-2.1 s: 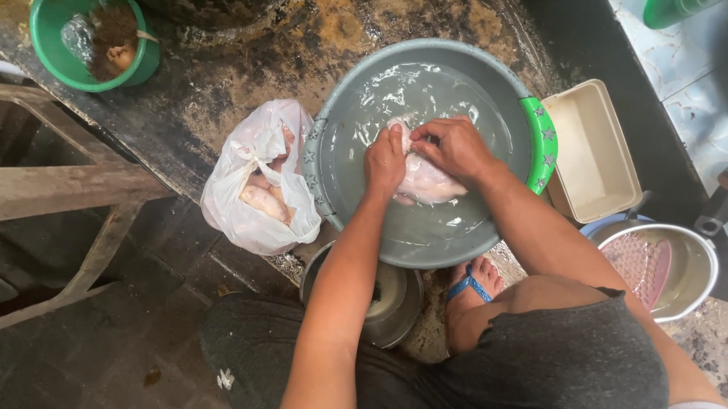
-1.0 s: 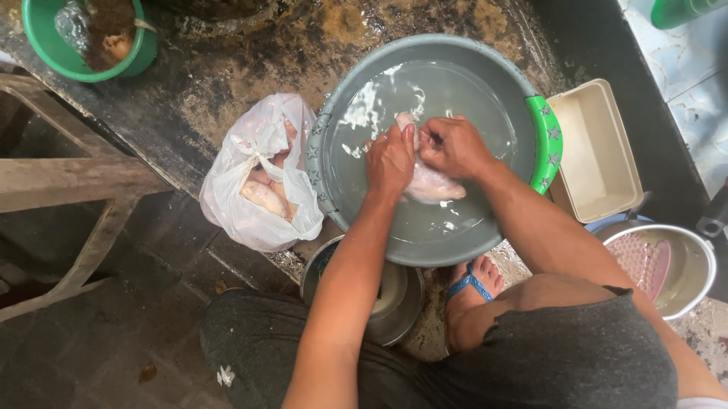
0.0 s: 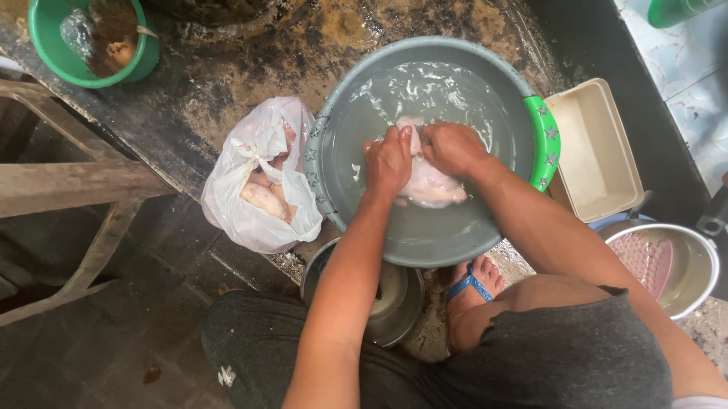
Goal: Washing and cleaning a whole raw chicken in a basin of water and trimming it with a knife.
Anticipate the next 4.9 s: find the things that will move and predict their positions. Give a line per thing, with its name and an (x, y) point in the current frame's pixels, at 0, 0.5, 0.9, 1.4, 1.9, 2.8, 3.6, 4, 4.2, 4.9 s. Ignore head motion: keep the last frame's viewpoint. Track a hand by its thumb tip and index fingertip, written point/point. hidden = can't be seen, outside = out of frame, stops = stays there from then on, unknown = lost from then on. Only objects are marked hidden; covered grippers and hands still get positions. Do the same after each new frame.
whole raw chicken: (427, 177) (425, 180) (425, 178) (434, 178) (434, 176) (428, 181) (428, 183) (424, 181) (421, 179) (412, 172)
left hand: (409, 127)/(402, 144) (395, 124)/(402, 144) (393, 120)/(409, 147) (417, 132)/(412, 147) (423, 143)/(420, 129) (402, 135)/(403, 132) (404, 132)/(406, 138) (374, 123)/(380, 132) (364, 127)/(374, 138) (357, 136)/(365, 138)
right hand: (424, 148)/(430, 146) (405, 144)/(415, 156) (414, 132)/(415, 133) (423, 121)/(426, 132) (413, 122)/(414, 117) (424, 113)/(416, 118) (414, 130)/(422, 139) (420, 129)/(423, 138) (405, 162)/(407, 157) (405, 178)/(411, 170)

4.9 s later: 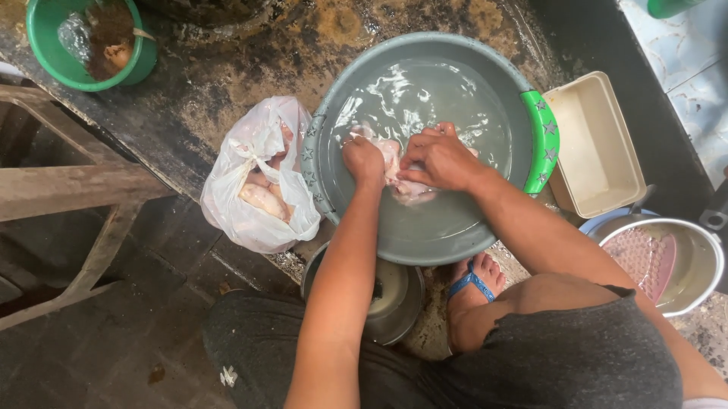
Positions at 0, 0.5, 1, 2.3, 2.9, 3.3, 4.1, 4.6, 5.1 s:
whole raw chicken: (411, 172) (414, 168) (420, 164) (425, 146) (415, 153) stops
left hand: (355, 136)/(363, 138) (354, 129)/(360, 133) (433, 153)/(400, 137) (409, 149)/(387, 128) (395, 137)/(399, 121) (396, 125)/(395, 133) (397, 140)/(398, 123) (374, 125)/(375, 127) (407, 136)/(392, 135)
right hand: (403, 178)/(409, 170) (422, 147)/(429, 148) (421, 152)/(422, 136) (438, 117)/(438, 114) (417, 148)/(414, 121) (422, 145)/(417, 121) (422, 147)/(416, 123) (423, 150)/(415, 126) (421, 155)/(405, 123)

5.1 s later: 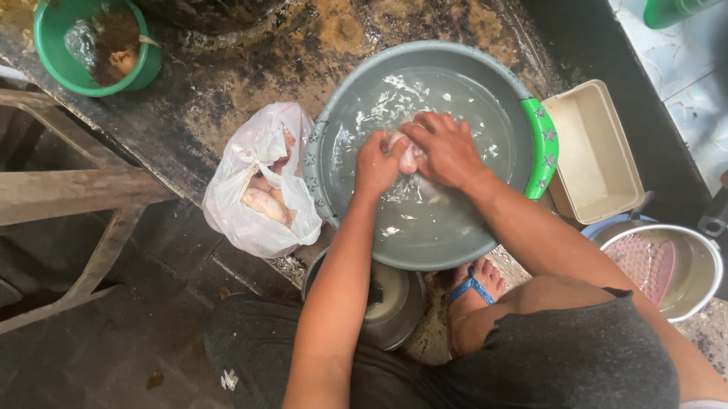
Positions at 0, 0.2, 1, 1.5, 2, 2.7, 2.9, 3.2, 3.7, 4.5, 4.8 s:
whole raw chicken: (414, 160) (422, 159) (419, 159) (421, 150) (423, 140) (436, 167) (436, 169) (438, 179) (434, 177) (425, 177) (425, 171)
left hand: (406, 143)/(392, 141) (410, 148)/(402, 131) (387, 153)/(391, 158) (409, 135)/(401, 146) (390, 134)/(392, 144) (434, 150)/(423, 117) (426, 152)/(419, 121) (426, 149)/(422, 131) (397, 153)/(399, 158) (397, 148)/(394, 153) (384, 136)/(382, 151)
right hand: (420, 161)/(404, 130) (423, 153)/(414, 124) (427, 154)/(413, 128) (427, 144)/(417, 120) (424, 135)/(424, 113) (430, 121)/(430, 142) (428, 113)/(426, 142) (422, 129)/(422, 150) (427, 127)/(431, 149) (417, 135)/(427, 142) (421, 131)/(430, 137)

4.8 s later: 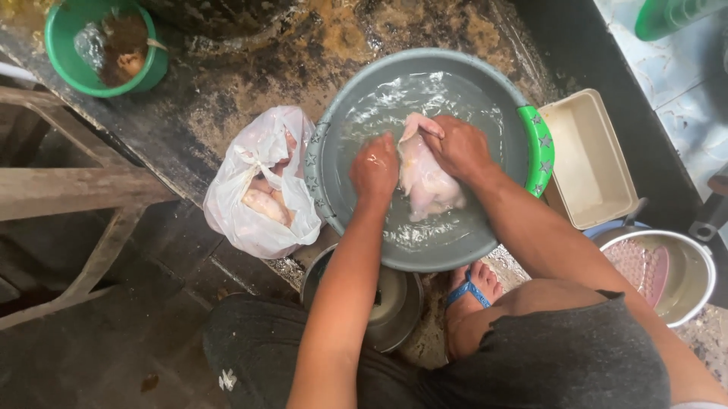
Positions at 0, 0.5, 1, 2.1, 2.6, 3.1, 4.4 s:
left hand: (389, 135)/(386, 151) (411, 142)/(413, 139) (408, 134)/(400, 142) (437, 152)/(427, 122) (409, 147)/(411, 151) (447, 154)/(435, 138) (403, 151)/(402, 155)
right hand: (426, 132)/(434, 137) (420, 131)/(434, 137) (432, 125)/(443, 128) (436, 109)/(445, 110) (444, 108)/(451, 110) (431, 109)/(448, 121) (427, 132)/(440, 117)

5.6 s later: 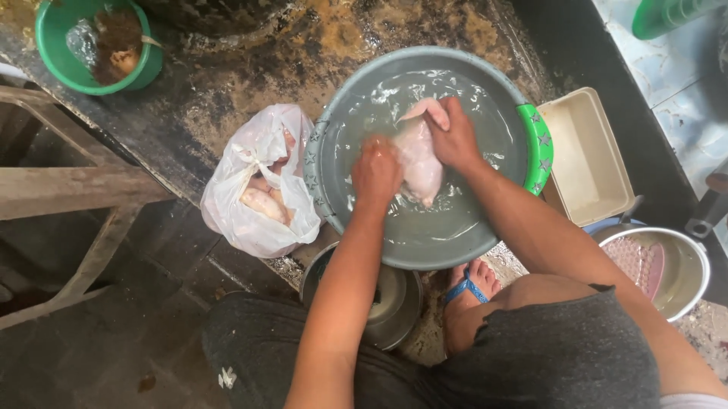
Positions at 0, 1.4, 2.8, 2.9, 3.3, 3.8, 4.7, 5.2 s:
whole raw chicken: (420, 158) (432, 154) (435, 151) (436, 149) (435, 150) (431, 156) (432, 164) (430, 179)
left hand: (393, 152)/(386, 151) (395, 142)/(397, 144) (417, 143)/(417, 138) (414, 143)/(413, 143) (398, 142)/(394, 154) (412, 140)/(414, 138) (390, 133)/(378, 114) (407, 138)/(387, 104)
right hand: (425, 114)/(436, 112) (457, 93)/(441, 106) (465, 85)/(463, 79) (470, 83)/(464, 84) (469, 83)/(455, 96) (451, 89)/(439, 101) (428, 112)/(424, 116) (410, 128)/(412, 138)

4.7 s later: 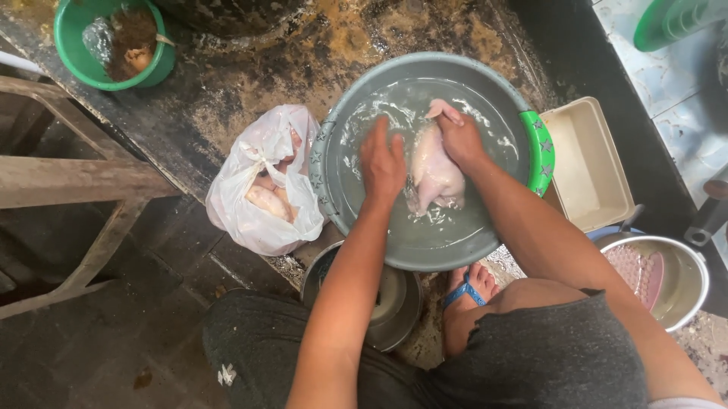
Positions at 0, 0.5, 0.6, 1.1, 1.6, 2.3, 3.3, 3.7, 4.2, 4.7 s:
whole raw chicken: (436, 168) (433, 183) (434, 189) (428, 189) (431, 193) (430, 188) stops
left hand: (396, 137)/(384, 118) (412, 142)/(394, 108) (410, 140)/(402, 108) (396, 130)/(393, 145) (403, 132)/(398, 152) (397, 127)/(397, 144) (398, 130)/(396, 134) (398, 130)/(394, 133) (403, 130)/(399, 135) (409, 131)/(400, 132)
right hand: (433, 117)/(429, 121) (415, 132)/(416, 142) (404, 144)/(408, 158) (401, 155)/(407, 134) (426, 128)/(427, 132) (423, 140)/(424, 138) (444, 124)/(447, 129) (429, 139)/(429, 135) stops

